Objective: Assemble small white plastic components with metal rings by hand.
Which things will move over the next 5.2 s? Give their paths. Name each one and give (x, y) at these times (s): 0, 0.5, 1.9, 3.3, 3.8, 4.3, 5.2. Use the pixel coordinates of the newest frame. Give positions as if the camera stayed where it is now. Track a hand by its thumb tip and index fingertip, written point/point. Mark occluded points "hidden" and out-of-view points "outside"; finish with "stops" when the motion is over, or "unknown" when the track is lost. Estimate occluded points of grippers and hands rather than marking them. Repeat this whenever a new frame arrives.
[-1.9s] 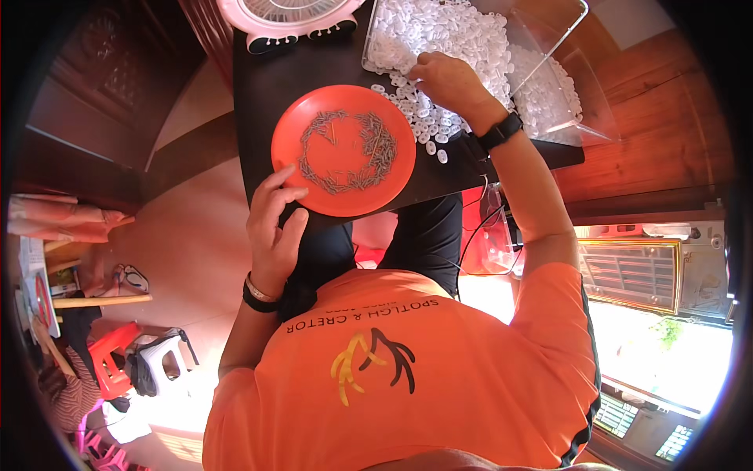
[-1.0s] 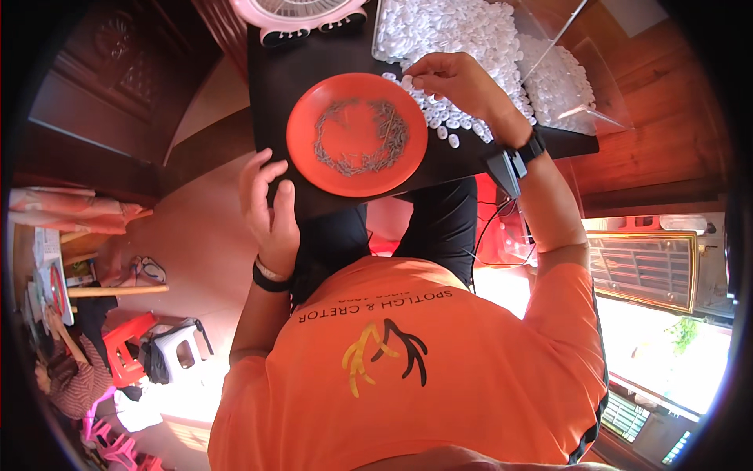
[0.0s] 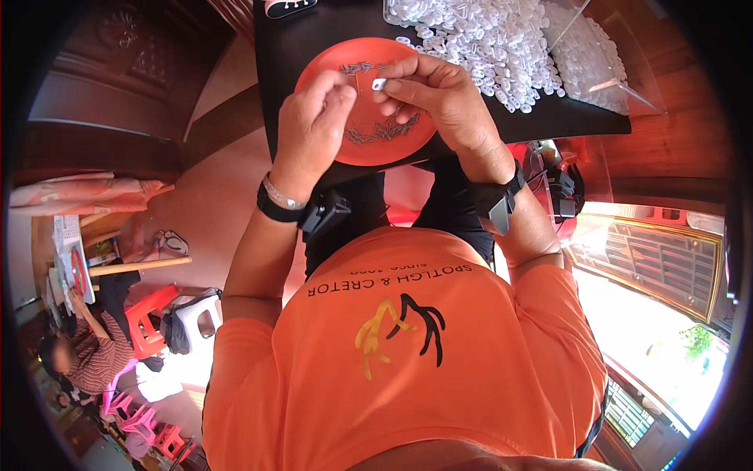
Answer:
white oval plastic piece: (379, 84) hidden hidden (320, 152) (322, 143) (323, 146) (325, 151)
left hand: (351, 87)/(348, 92) (338, 107)/(354, 123) (349, 157)/(351, 168) (319, 152)/(328, 167) (320, 145)/(331, 158) unknown
right hand: (390, 85)/(379, 79) (363, 118)/(359, 115) (364, 166)/(353, 154) (381, 104)/(380, 98) (379, 97)/(368, 87) (375, 100)/(371, 96) (388, 100)/(385, 95)

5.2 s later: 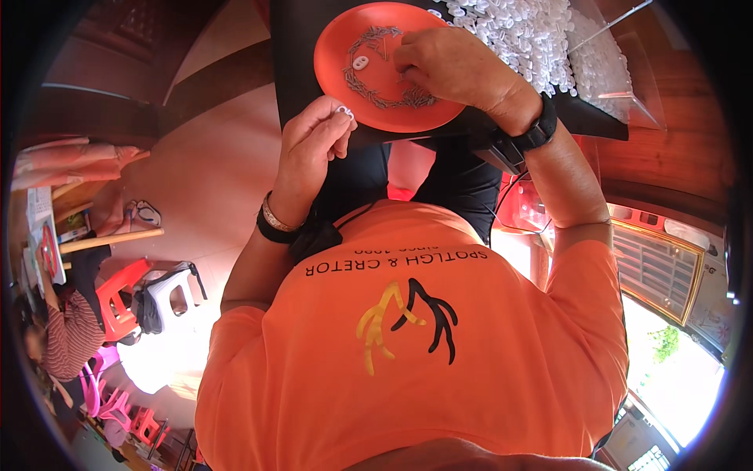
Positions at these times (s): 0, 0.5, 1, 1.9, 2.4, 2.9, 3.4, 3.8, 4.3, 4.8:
white oval plastic piece: (345, 112) (348, 117) (361, 95) (396, 94) (386, 99) (346, 99) (346, 99) (347, 96) (383, 87) (389, 96)
white oval plastic piece: (360, 62) (360, 62) (360, 62) (360, 62) (360, 62) (360, 62) (360, 64) (364, 65) (418, 79) (418, 81)
small metal pin: hidden hidden hidden hidden (391, 95) (352, 93) (352, 93) (353, 88) (389, 81) (395, 90)
left hand: (344, 111)/(350, 129) (345, 119)/(351, 133) (361, 94)/(366, 115) (397, 94)/(397, 116) (391, 103)/(387, 123) (343, 98)/(351, 116) (342, 101)/(351, 118) (345, 96)/(355, 113) (379, 86)/(383, 107) (386, 97)/(386, 115)
right hand: (414, 70)/(410, 65) (402, 72)/(400, 66) (423, 58)/(417, 59) (411, 82)/(405, 89) (399, 95)/(403, 102) (370, 60)/(365, 51) (363, 68)/(360, 59) (369, 68)/(367, 57) (427, 77)/(413, 69) (426, 83)/(416, 73)

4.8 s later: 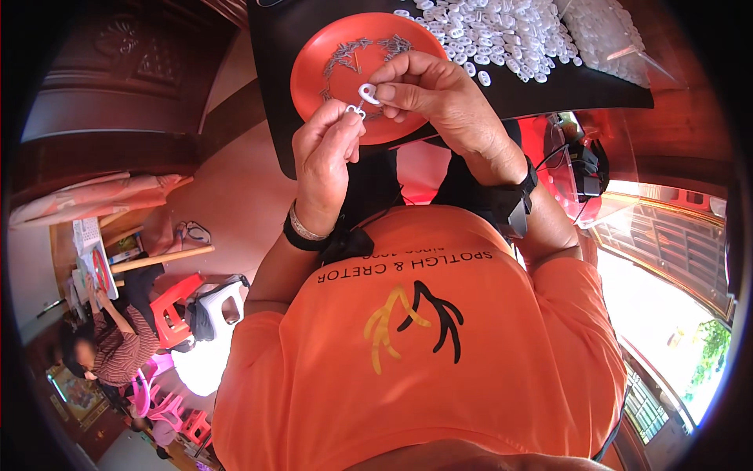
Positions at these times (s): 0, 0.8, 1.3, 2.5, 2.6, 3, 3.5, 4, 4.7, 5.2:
white oval plastic piece: (355, 112) (360, 113) (361, 107) (365, 122) (365, 123) (365, 126) (360, 130) (366, 136) hidden hidden
white oval plastic piece: (369, 93) (368, 99) (361, 95) (367, 113) (367, 115) (366, 122) (361, 125) (363, 132) hidden hidden
left hand: (351, 114)/(359, 130) (357, 115)/(363, 134) (353, 105)/(367, 114) (343, 114)/(364, 123) (344, 116)/(365, 124) (341, 121)/(366, 127) (338, 125)/(362, 131) (344, 132)/(361, 145) (317, 123)/(345, 131) (321, 127)/(347, 134)
right hand: (382, 92)/(373, 84) (380, 100)/(373, 91) (366, 122)/(365, 97) (364, 134)/(362, 107) (363, 135)/(362, 109) (361, 139)/(357, 115) (358, 144)/(352, 113) (363, 153)/(360, 124) unknown

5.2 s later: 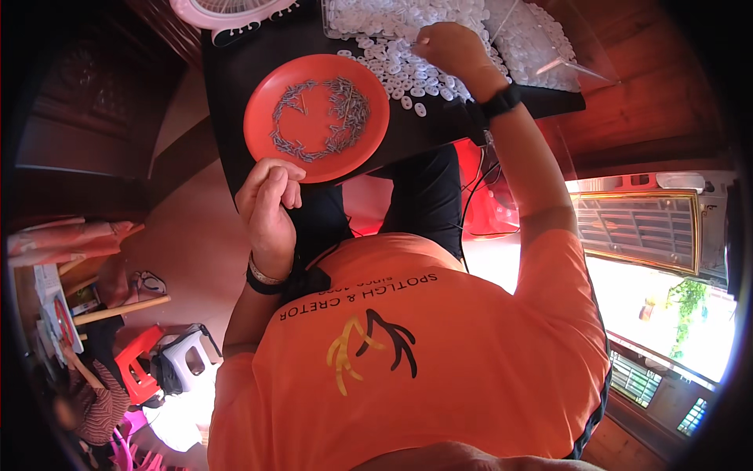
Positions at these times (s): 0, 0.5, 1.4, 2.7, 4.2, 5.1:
left hand: (274, 168)/(298, 174) (275, 169)/(295, 174) (280, 169)/(300, 175) (298, 167)/(304, 177) (303, 166)/(305, 178) (312, 172)/(315, 184)
right hand: (416, 48)/(421, 43) (410, 45)/(401, 40) (401, 56)/(399, 52) (325, 150)/(312, 143) (324, 154)/(325, 152) (325, 160)/(328, 159)

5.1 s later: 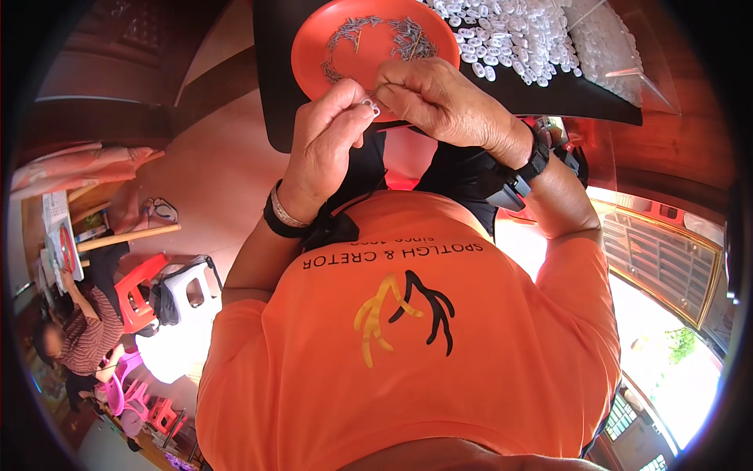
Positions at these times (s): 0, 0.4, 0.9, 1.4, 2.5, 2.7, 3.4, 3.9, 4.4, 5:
white oval plastic piece: (371, 107) (374, 108) (354, 104) (349, 101) (348, 79) (345, 78) (348, 82) (351, 85) (356, 85) (360, 95)
small metal pin: (375, 98) (374, 100) (361, 98) (355, 94) (351, 72) (350, 69) (353, 75) (355, 78) hidden hidden
white oval plastic piece: hidden hidden hidden (470, 56) (354, 71) (366, 56) (362, 64) (361, 67) (356, 76) (361, 83)
left hand: (367, 108)/(366, 123) (371, 108)/(371, 123) (350, 103)/(352, 120) (345, 99)/(349, 114) (339, 78)/(355, 87) (337, 79)/(348, 91) unknown
right hand: (383, 99)/(385, 99) (383, 108)/(386, 105) (438, 63)/(434, 51) (475, 61)/(481, 57) (368, 71)/(369, 67) (381, 56)/(375, 47) (376, 65)/(370, 57) (373, 69)/(369, 60) (361, 95)/(363, 75) (360, 108)/(362, 67)

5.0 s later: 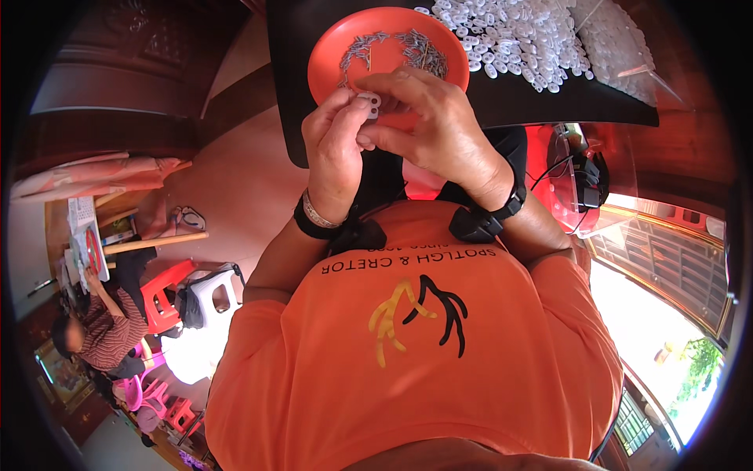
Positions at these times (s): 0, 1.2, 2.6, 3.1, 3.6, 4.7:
white oval plastic piece: hidden hidden (368, 84) (356, 113) (343, 112) (347, 110)
left hand: (355, 95)/(372, 107) (342, 105)/(363, 114) (366, 88)/(389, 91) (357, 117)/(367, 134) (340, 115)/(352, 133) (343, 113)/(356, 130)

